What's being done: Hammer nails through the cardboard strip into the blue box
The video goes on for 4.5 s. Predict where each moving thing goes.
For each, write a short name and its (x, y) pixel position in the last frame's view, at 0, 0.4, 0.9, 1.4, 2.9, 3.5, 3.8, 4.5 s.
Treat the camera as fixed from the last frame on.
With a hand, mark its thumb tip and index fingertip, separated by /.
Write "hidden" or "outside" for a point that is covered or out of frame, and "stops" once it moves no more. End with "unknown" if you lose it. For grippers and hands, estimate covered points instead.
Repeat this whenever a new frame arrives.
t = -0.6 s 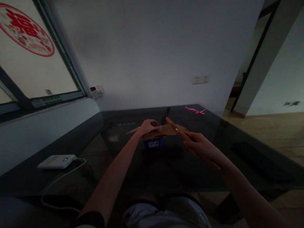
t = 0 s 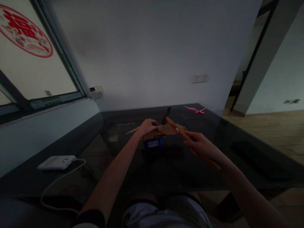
wooden-handled hammer: (178, 129) (178, 130) (189, 125) (189, 127) (186, 129) (179, 124) (176, 126) (175, 127)
left hand: (158, 127)/(158, 127) (156, 125)/(157, 120) (160, 153)/(162, 151) (158, 153)/(161, 153) (161, 125)/(160, 124) (160, 126)/(160, 125) stops
right hand: (184, 143)/(179, 134) (185, 143)/(181, 134) (191, 140)/(189, 131) (191, 140)/(189, 133) (189, 142)/(187, 134) (184, 137)/(179, 126) (181, 137)/(174, 128) (182, 138)/(173, 130)

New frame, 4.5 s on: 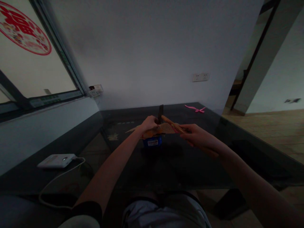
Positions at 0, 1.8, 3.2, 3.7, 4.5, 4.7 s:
wooden-handled hammer: (174, 125) (210, 121) (156, 124) (156, 126) (162, 121) (161, 122)
brown cardboard strip with red print: (162, 129) (161, 129) (156, 130) (156, 131) (159, 130) (159, 130)
left hand: (160, 126)/(160, 125) (145, 145)/(145, 135) (150, 144)/(149, 133) (150, 144)/(150, 133) (151, 127)/(150, 122) (151, 126)/(150, 124)
right hand: (181, 137)/(172, 129) (202, 138)/(200, 133) (157, 131)/(156, 131) (157, 131)/(156, 131) (164, 128)/(163, 128) (163, 129)/(163, 129)

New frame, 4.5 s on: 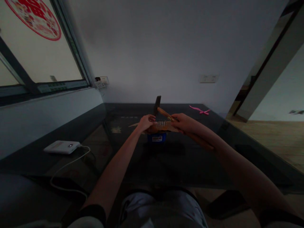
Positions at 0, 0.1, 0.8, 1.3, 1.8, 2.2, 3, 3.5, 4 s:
wooden-handled hammer: (171, 118) (170, 119) (172, 121) (172, 121) (198, 124) (203, 149) (196, 146) (189, 141) (189, 141)
small blue box: (157, 137) (157, 137) (157, 137) (157, 137) (157, 137) (158, 137) (185, 129) stops
brown cardboard strip with red print: (166, 127) (166, 127) (166, 127) (166, 127) (166, 127) (169, 127) (194, 120) stops
left hand: (156, 123)/(155, 118) (156, 123)/(155, 121) (155, 123)/(155, 122) (156, 123)/(155, 122) (137, 132)/(136, 128) (153, 138)/(151, 131) (181, 130)/(178, 127) (173, 137)/(172, 131) (175, 141)/(176, 134)
right hand: (172, 125)/(170, 125) (171, 127)/(170, 126) (172, 128)/(172, 128) (173, 128)/(172, 128) (199, 132)/(196, 129) (207, 154)/(204, 149) (199, 148)/(198, 145) (190, 143)/(190, 140) (189, 143)/(189, 140)

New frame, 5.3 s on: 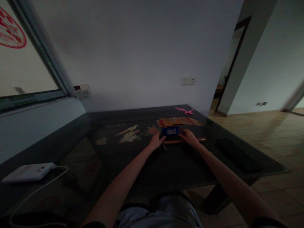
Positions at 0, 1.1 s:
left hand: (165, 137)/(163, 132) (164, 144)/(163, 137)
right hand: (179, 135)/(179, 131) (183, 142)/(183, 139)

